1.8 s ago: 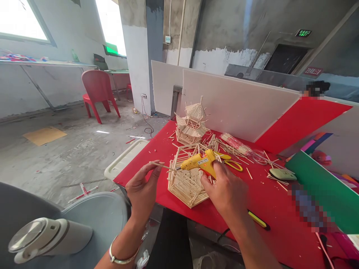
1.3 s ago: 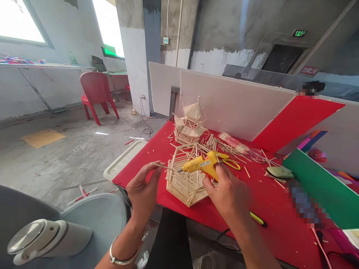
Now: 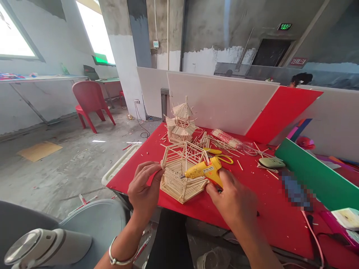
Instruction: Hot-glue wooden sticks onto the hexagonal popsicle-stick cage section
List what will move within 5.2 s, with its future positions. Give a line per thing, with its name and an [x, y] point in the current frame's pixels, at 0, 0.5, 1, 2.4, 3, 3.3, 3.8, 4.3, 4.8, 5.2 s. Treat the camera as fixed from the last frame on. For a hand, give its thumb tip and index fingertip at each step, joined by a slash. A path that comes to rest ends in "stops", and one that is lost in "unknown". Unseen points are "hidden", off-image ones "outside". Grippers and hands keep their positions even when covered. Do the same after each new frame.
yellow hot glue gun: [209, 170] [197, 163] [200, 165] [217, 174] [217, 173] [211, 169] [261, 178] [260, 194] stops
thin wooden stick: [166, 170] [160, 169] [160, 170] [183, 178] [183, 177] [180, 175] [180, 176] [186, 178] [176, 176] [174, 173]
left hand: [161, 172]/[162, 169] [155, 173]/[156, 171] [155, 174]/[156, 172] [171, 178]/[182, 176] [171, 175]/[182, 175] [167, 175]/[179, 174] [170, 175]/[180, 176] [173, 173]/[183, 177] [169, 182]/[172, 159] [169, 181]/[170, 167]
right hand: [215, 180]/[216, 174] [204, 173]/[205, 167] [207, 175]/[207, 169] [225, 184]/[225, 179] [210, 184]/[220, 176] [207, 178]/[215, 174] [255, 183]/[258, 193] [208, 185]/[207, 180] [186, 179]/[185, 178] [184, 179]/[183, 179]

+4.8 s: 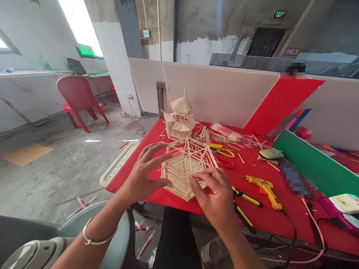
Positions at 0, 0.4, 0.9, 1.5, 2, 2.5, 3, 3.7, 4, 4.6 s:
thin wooden stick: [182, 176] [179, 173] [181, 171] [183, 171] [180, 171] [176, 172] [172, 172] stops
left hand: [175, 183]/[177, 159] [175, 182]/[174, 166] [173, 168]/[176, 170] [174, 169]/[178, 170] [165, 166]/[170, 158] [147, 170]/[152, 169] [159, 179]/[163, 165] [165, 180]/[165, 164] stops

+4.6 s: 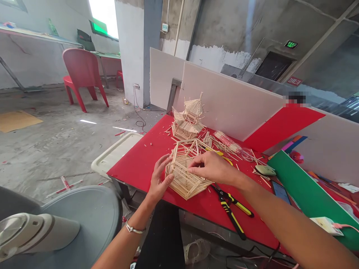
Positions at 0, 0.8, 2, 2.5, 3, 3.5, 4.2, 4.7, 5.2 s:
right hand: [190, 170]/[191, 175] [190, 171]/[191, 174] [191, 170]/[190, 174] [189, 170]/[190, 174] [193, 167]/[189, 167] [200, 174]/[194, 173] stops

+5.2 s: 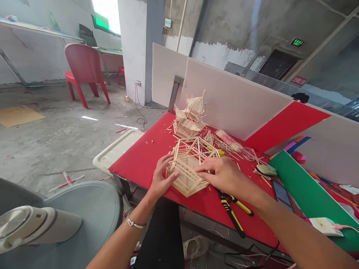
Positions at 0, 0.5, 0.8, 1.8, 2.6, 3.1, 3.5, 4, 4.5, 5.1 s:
thin wooden stick: hidden hidden hidden hidden hidden hidden [226, 175] [226, 175] [216, 172] [223, 169]
left hand: [178, 172]/[177, 160] [176, 167]/[177, 155] [185, 162]/[191, 160] [183, 169]/[190, 163] [182, 169]/[189, 151] [172, 170]/[174, 158] [184, 162]/[190, 161] [167, 172]/[159, 167] [210, 202]/[208, 194] [201, 188]/[196, 183]
right hand: [201, 172]/[194, 173] [201, 178]/[197, 168] [203, 176]/[198, 169] [206, 178]/[199, 171] [214, 181]/[211, 169] [246, 204]/[243, 195] [241, 210]/[233, 204] [246, 197]/[239, 194] [213, 170]/[213, 165] [222, 167]/[218, 168]

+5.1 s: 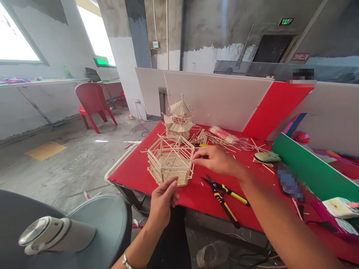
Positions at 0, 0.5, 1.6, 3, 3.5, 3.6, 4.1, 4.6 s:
thin wooden stick: [191, 162] [174, 168] [174, 169] [173, 168] [178, 168] [181, 170] [222, 204] [216, 194]
left hand: [177, 183]/[178, 180] [178, 177]/[178, 174] [179, 175]/[179, 174] [165, 169]/[161, 160] [173, 170]/[175, 167] [178, 174]/[180, 172] [220, 198]/[215, 196] [216, 197]/[210, 190]
right hand: [195, 161]/[194, 163] [181, 168]/[181, 170] [180, 169]/[180, 171] [181, 168]/[178, 170] [181, 166]/[181, 167] [186, 167]/[187, 168] [223, 204]/[221, 199] [229, 208]/[231, 200]

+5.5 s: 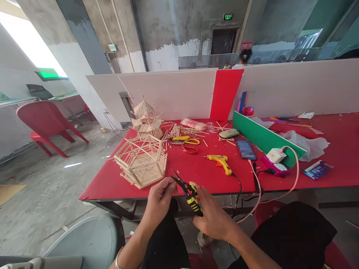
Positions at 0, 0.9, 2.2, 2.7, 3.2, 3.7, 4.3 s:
black and yellow cutting pliers: [191, 196] [199, 207] hidden [198, 178] stops
thin wooden stick: [173, 185] [179, 187] [175, 198] [155, 180] [141, 167] stops
left hand: [177, 182]/[177, 194] [180, 186]/[181, 198] [175, 198]/[177, 207] [153, 182]/[157, 181] [139, 173]/[138, 163] [135, 165]/[137, 168] [134, 165]/[137, 168]
right hand: [198, 219]/[190, 185] [204, 230]/[194, 205] unknown

